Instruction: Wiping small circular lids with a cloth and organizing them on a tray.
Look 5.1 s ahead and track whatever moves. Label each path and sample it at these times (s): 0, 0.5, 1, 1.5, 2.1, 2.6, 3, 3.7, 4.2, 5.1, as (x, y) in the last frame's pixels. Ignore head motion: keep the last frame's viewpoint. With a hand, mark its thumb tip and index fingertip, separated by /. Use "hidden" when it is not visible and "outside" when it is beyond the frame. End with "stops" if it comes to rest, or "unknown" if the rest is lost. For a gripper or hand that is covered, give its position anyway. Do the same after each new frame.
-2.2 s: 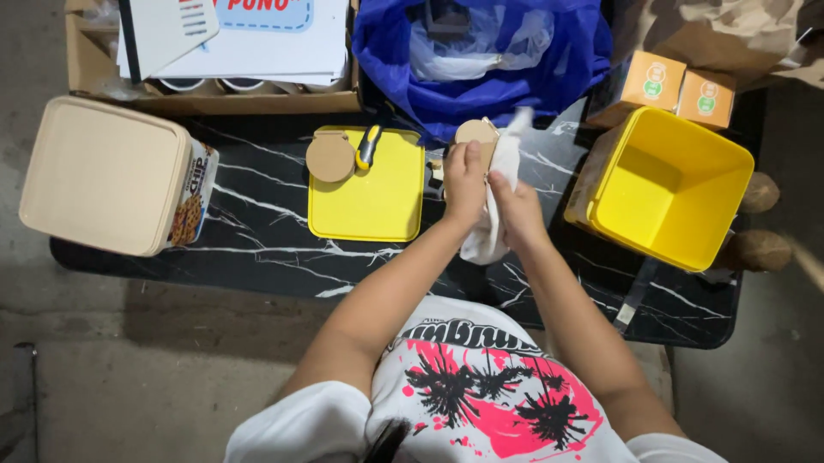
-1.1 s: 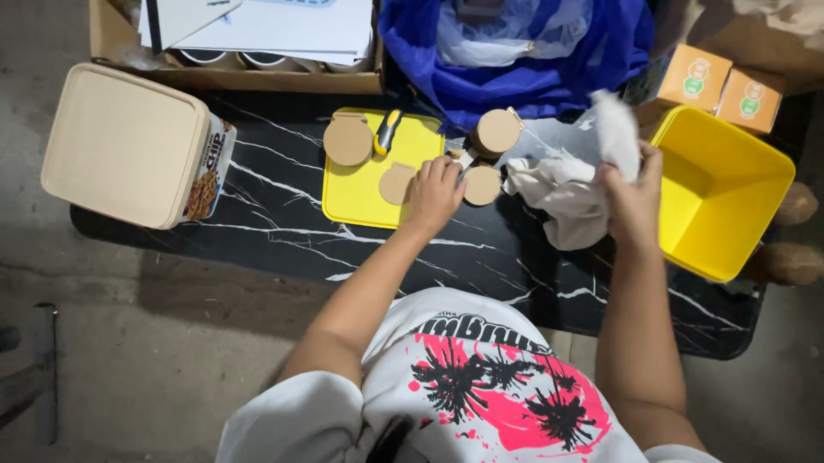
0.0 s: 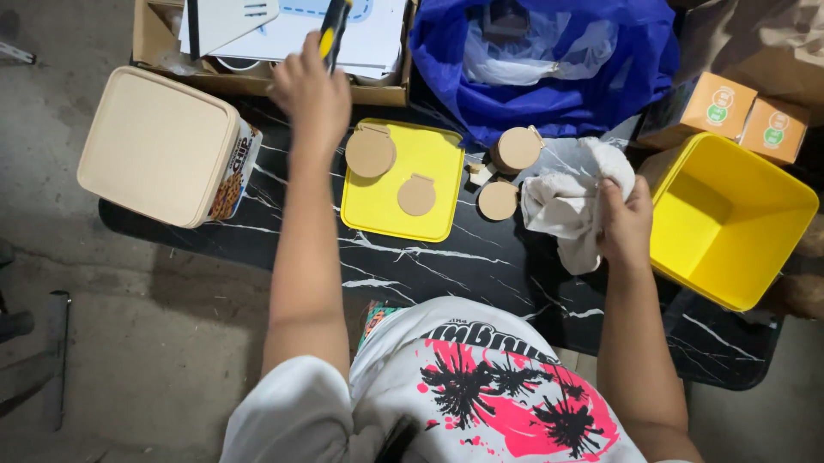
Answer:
white cloth: (574, 199) (575, 199) (606, 186) (596, 191) (594, 191) (533, 193) (532, 205) (526, 218) (547, 120) (575, 151)
yellow and black utility knife: (333, 31) (363, 25) (352, 44) stops
small round tan lid: (498, 199) (498, 199) (498, 199) (498, 199) (505, 196) (503, 206) (502, 213) (456, 161) (486, 170) (554, 190)
left hand: (344, 81)/(320, 45) (394, 74)/(370, 43) (497, 218)/(488, 176) (488, 217)/(487, 192) (506, 213)/(492, 177) (492, 201)/(499, 196) (490, 205)/(490, 203) (440, 158)/(453, 158) (519, 169)/(524, 157) (550, 188)/(548, 176)
right hand: (608, 183)/(612, 180) (622, 183)/(611, 182) (691, 181)/(663, 157) (675, 196)/(643, 164) (671, 205)/(642, 173) (536, 202)/(531, 184) (545, 188)/(540, 201) (518, 237)/(537, 193) (578, 177)/(599, 143) (611, 172)/(600, 160)

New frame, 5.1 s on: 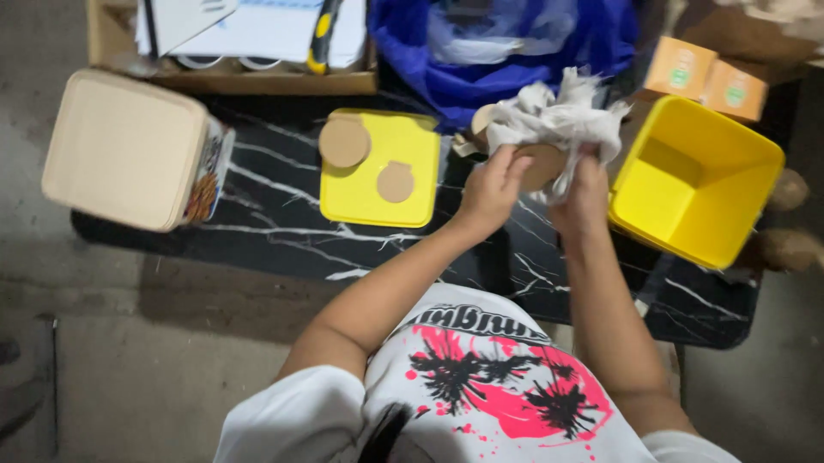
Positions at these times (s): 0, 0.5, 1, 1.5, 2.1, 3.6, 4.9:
white cloth: (556, 126) (574, 162) (594, 168) (603, 162) (597, 158) (578, 155) (558, 149)
small round tan lid: (538, 166) (444, 152) (396, 184) stops
small round tan lid: (490, 206) (490, 206) (490, 206) (495, 210) (509, 189) (513, 151) (526, 170)
left hand: (534, 163)/(531, 152) (442, 155)/(442, 143) (406, 199)/(378, 175) (506, 183)/(497, 163) (501, 208)/(487, 166) (512, 153)/(519, 141) (532, 168)/(524, 162)
right hand: (593, 144)/(581, 133) (586, 178)/(585, 162) (613, 180)/(615, 170) (680, 171)/(630, 132) (672, 169)/(620, 132) (626, 155)/(603, 142) (556, 184)/(559, 156)

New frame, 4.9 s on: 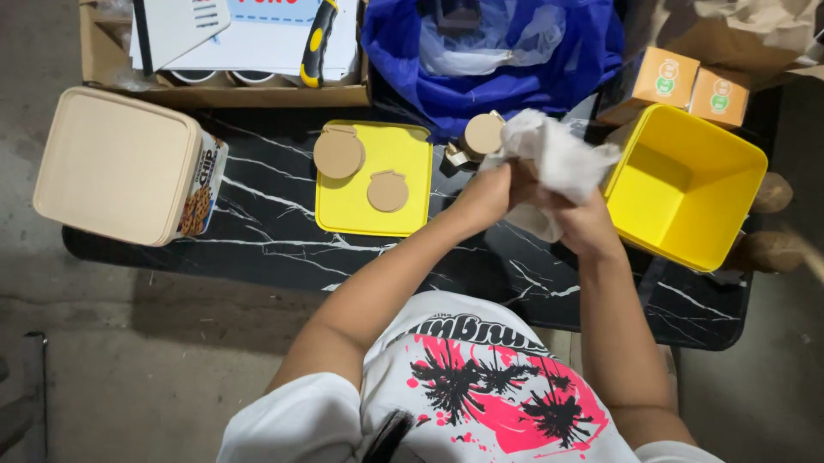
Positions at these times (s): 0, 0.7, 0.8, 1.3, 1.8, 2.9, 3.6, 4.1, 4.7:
white cloth: (554, 157) (543, 162) (543, 157) (597, 176) (611, 155) (595, 159) (554, 147) (581, 136) (585, 164)
small round tan lid: (521, 177) (524, 190) (525, 192) (394, 181) stops
small round tan lid: (484, 132) (484, 132) (484, 132) (484, 132) (492, 134) (516, 118) hidden hidden hidden
left hand: (528, 176)/(519, 169) (535, 204)/(537, 185) (523, 201)/(520, 195) (386, 189)/(402, 194) (497, 153)/(481, 123) (523, 150)/(497, 112) (536, 193)/(543, 180) (548, 174)/(557, 156) (557, 182)/(556, 176)
right hand: (551, 192)/(554, 164) (562, 157)/(556, 157) (571, 156)/(566, 153) (684, 159)/(653, 139) (677, 155)/(651, 132) (603, 161)/(585, 143) (576, 160)/(579, 147) (604, 153)/(583, 145) (620, 164)/(607, 145)

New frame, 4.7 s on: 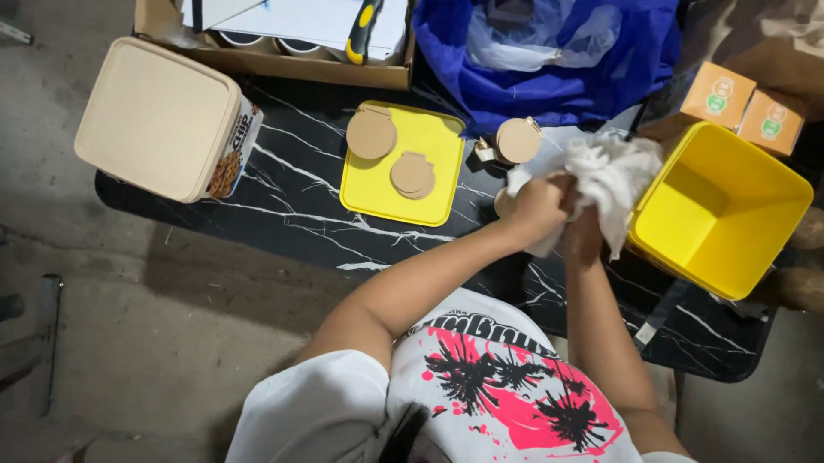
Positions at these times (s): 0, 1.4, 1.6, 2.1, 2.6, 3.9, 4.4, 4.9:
white cloth: (603, 180) (620, 186) (612, 185) (592, 174) (575, 153) (545, 189) (626, 178) (607, 171)
small round tan lid: (518, 140) (516, 143) (520, 135) hidden hidden hidden (410, 171) (405, 174)
left hand: (574, 194)/(573, 188) (517, 165)/(509, 118) (527, 161)/(504, 128) (575, 205)/(574, 193) (551, 216)/(551, 207) (527, 193)/(528, 184) (398, 166)/(395, 161) (515, 172)/(505, 134)
right hand: (638, 183)/(626, 163) (674, 175)/(656, 154) (664, 174)/(647, 155) (607, 163)/(606, 150) (598, 165)/(606, 151) (597, 175)/(570, 168) (685, 172)/(660, 145) (685, 175)/(668, 142)

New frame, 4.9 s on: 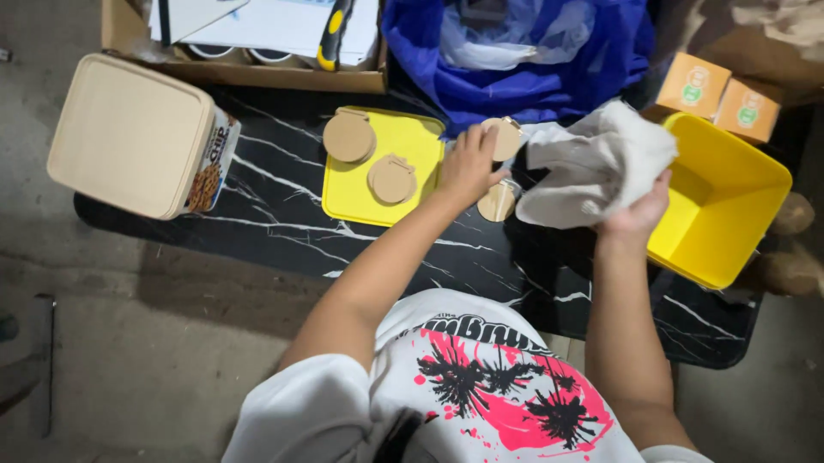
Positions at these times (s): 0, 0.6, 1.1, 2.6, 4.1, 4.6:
white cloth: (595, 165) (584, 171) (524, 180) (555, 151) (582, 164) (621, 176)
small round tan lid: (503, 139) (504, 142) (510, 134) hidden (554, 170) (403, 178)
left hand: (502, 171)/(490, 133) (496, 166)/(496, 124) (501, 165)/(496, 114) (543, 185)/(543, 180) (540, 166)/(538, 160) (403, 169)/(400, 159)
right hand: (673, 165)/(655, 132) (654, 169)/(633, 138) (550, 152)/(539, 150) (592, 144)/(573, 138) (603, 146)/(597, 142) (683, 154)/(663, 146)

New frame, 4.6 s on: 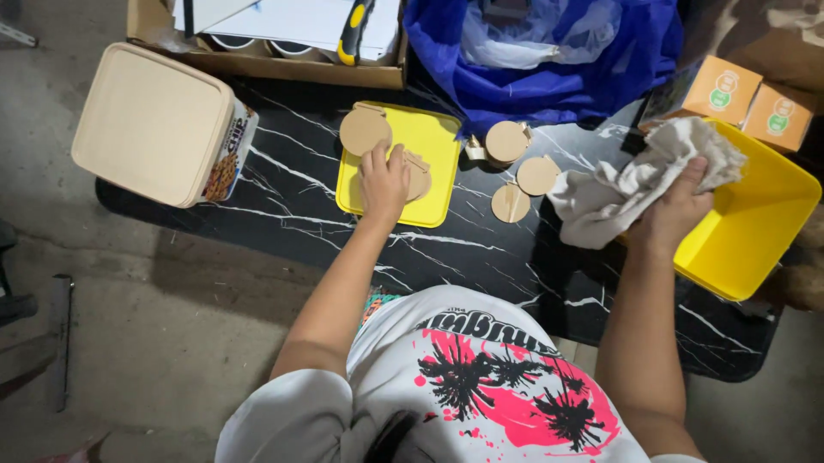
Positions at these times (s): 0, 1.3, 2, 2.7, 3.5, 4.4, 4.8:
white cloth: (637, 180) (575, 155) (559, 159) (578, 153) (616, 191) (610, 196) (609, 179)
small round tan lid: (537, 175) (548, 172) hidden hidden (424, 158) (410, 172) (410, 172)
small round tan lid: (506, 140) (506, 140) (506, 140) (506, 140) (506, 140) (515, 139) (541, 135)
left hand: (412, 166)/(409, 156) (538, 183)/(536, 180) (545, 184)/(550, 179) (544, 162)/(550, 151) (414, 154)/(420, 142) (504, 150)/(508, 123) (537, 147)/(518, 143)
right hand: (704, 160)/(684, 151) (573, 151)/(566, 143) (604, 148)/(582, 137) (582, 153)/(584, 138) (631, 163)/(625, 157) (664, 170)/(640, 160) (652, 168)/(629, 156)

